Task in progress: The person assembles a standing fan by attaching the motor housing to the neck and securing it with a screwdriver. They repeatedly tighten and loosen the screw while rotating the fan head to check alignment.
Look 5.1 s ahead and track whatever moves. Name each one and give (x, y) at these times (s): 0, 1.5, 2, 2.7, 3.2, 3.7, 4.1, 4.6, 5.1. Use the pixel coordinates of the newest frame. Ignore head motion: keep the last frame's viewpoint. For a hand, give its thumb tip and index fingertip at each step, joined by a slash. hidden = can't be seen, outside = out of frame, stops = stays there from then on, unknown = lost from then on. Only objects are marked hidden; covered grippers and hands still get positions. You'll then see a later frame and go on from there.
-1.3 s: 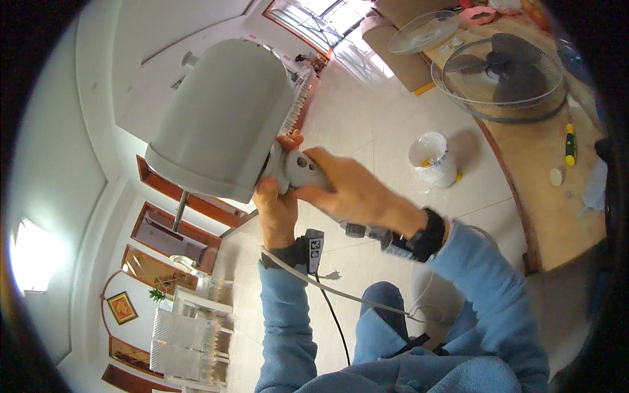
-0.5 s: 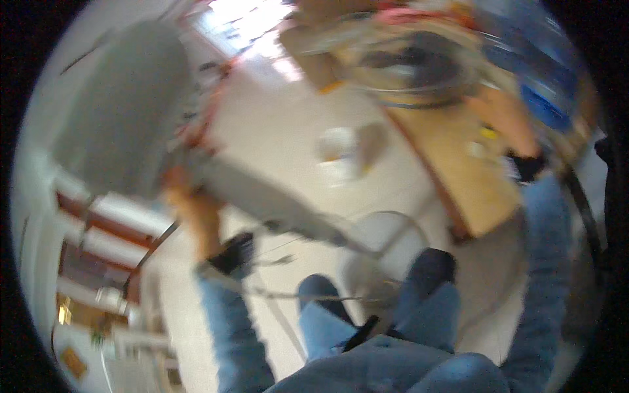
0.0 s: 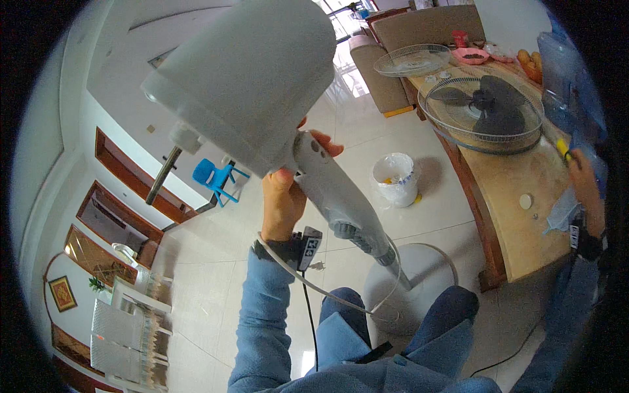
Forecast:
white standing fan body: (313, 165) (300, 162) (317, 162) (324, 175) (318, 155) (340, 141) (343, 134) (339, 131) (329, 137)
yellow and green screwdriver: (562, 147) (413, 109) (366, 77) (325, 113) (333, 135) (403, 126) (393, 130) (380, 136) (365, 151)
left hand: (283, 177)/(302, 122) (244, 178)/(294, 130) (293, 166)/(318, 128) (318, 167)/(320, 124) (332, 170)/(328, 120) (349, 163)/(341, 125) (347, 158)/(344, 119) (345, 156)/(339, 115) (331, 158)/(328, 111)
right hand: (569, 158)/(569, 151) (426, 151)/(410, 108) (434, 114)/(414, 86) (439, 99)/(411, 68) (460, 113)/(450, 78) (482, 97)/(497, 119) (497, 58)/(480, 30) (452, 118)/(480, 123) (440, 108)/(479, 134)

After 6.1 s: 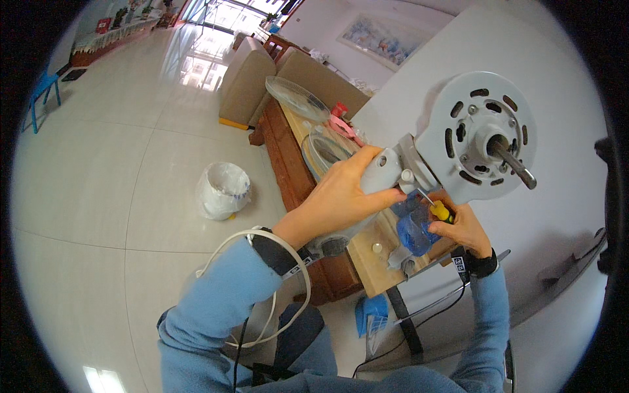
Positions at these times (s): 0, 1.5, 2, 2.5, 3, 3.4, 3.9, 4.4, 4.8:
white standing fan body: (381, 172) (373, 172) (367, 172) (363, 182) (357, 166) (358, 164) (358, 161) (331, 152) (287, 158)
yellow and green screwdriver: (437, 208) (428, 216) (429, 210) (419, 210) (431, 202) (425, 206) (434, 212) (404, 213) (391, 220)
left hand: (397, 196)/(387, 158) (389, 194)/(384, 158) (384, 191)/(379, 159) (359, 181)/(350, 152) (360, 169)/(352, 157) (369, 170)/(350, 150) (374, 178)/(351, 140) (354, 165)/(327, 115) (305, 168)/(286, 118)
right hand: (432, 216)/(429, 207) (433, 216)/(417, 225) (431, 214)/(425, 220) (433, 225)/(415, 212) (432, 213)/(430, 204) (428, 218)/(421, 206) (431, 225)/(427, 217) (407, 223)/(402, 217) (396, 233)/(393, 221)

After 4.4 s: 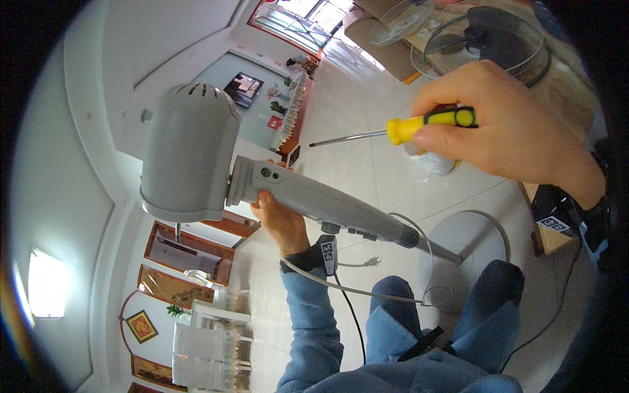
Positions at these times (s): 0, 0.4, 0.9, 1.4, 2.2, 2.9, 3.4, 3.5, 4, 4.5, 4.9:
white standing fan body: (273, 182) (279, 194) (290, 194) (293, 191) (301, 188) stops
yellow and green screwdriver: (397, 131) (425, 137) (339, 185) (320, 192) (316, 192) (316, 200) (320, 198) (320, 198) (321, 196) (293, 197) (318, 186)
left hand: (261, 195)/(259, 169) (266, 207)/(271, 172) (279, 205)/(279, 182) (279, 203)/(280, 180) (288, 192)/(285, 182) (286, 196)/(281, 180) (283, 197)/(278, 179) (282, 197)/(277, 179) (281, 198)/(276, 179) (283, 195)/(278, 179) (287, 193)/(280, 182)
right hand: (426, 136)/(433, 118) (462, 146)/(457, 123) (379, 195)/(364, 173) (357, 204)/(349, 180) (317, 192)/(354, 211) (318, 203)/(355, 220) (324, 202)/(360, 220) (325, 201)/(359, 221) (331, 200)/(363, 219) (324, 201)/(292, 180) (314, 191)/(342, 172)

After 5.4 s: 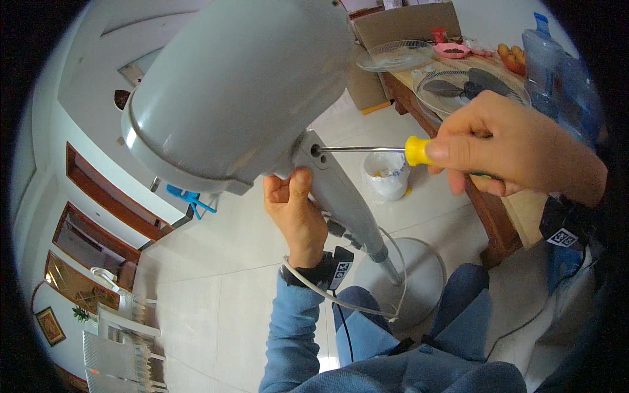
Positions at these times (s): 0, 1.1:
white standing fan body: (319, 166) (261, 174)
yellow and green screwdriver: (415, 150) (557, 166)
left hand: (302, 169)/(288, 155) (259, 190)/(261, 160)
right hand: (436, 159)/(439, 139) (556, 165)/(554, 163)

